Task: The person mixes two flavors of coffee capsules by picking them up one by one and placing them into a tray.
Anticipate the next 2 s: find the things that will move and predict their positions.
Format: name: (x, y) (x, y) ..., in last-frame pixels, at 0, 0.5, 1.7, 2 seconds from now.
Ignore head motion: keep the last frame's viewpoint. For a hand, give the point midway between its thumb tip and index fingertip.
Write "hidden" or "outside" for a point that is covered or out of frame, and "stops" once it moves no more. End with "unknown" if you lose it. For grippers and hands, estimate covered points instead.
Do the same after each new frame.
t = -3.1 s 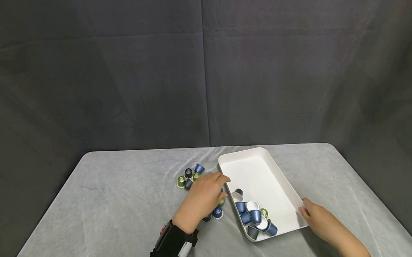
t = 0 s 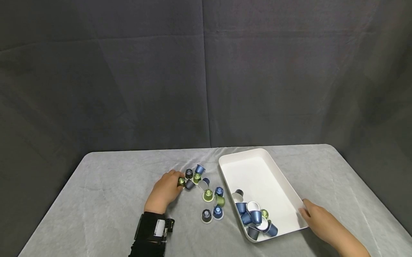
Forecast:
green coffee capsule: (182, 182) (181, 182) (190, 174) hidden
left hand: (186, 180) (185, 181) (194, 172) unknown

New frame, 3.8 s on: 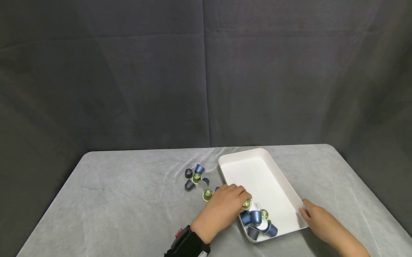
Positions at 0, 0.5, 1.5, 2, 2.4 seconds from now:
left hand: (245, 198) (243, 194) (224, 182) (211, 176) unknown

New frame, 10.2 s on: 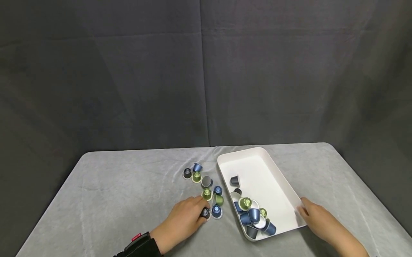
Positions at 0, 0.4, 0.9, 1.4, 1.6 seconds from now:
dark gray coffee capsule: (205, 213) (204, 210) (213, 198) (224, 187) (228, 184)
left hand: (208, 210) (209, 206) (216, 194) (227, 183) (230, 181)

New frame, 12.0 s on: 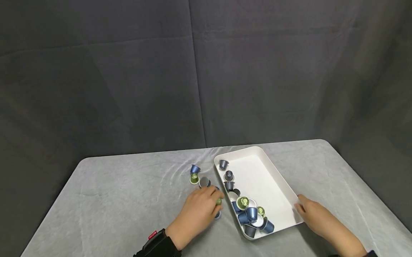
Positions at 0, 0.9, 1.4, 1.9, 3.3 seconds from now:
blue coffee capsule: (218, 214) (218, 214) (218, 214) (218, 215) (224, 190)
left hand: (222, 198) (221, 208) (220, 209) (219, 210) (227, 187)

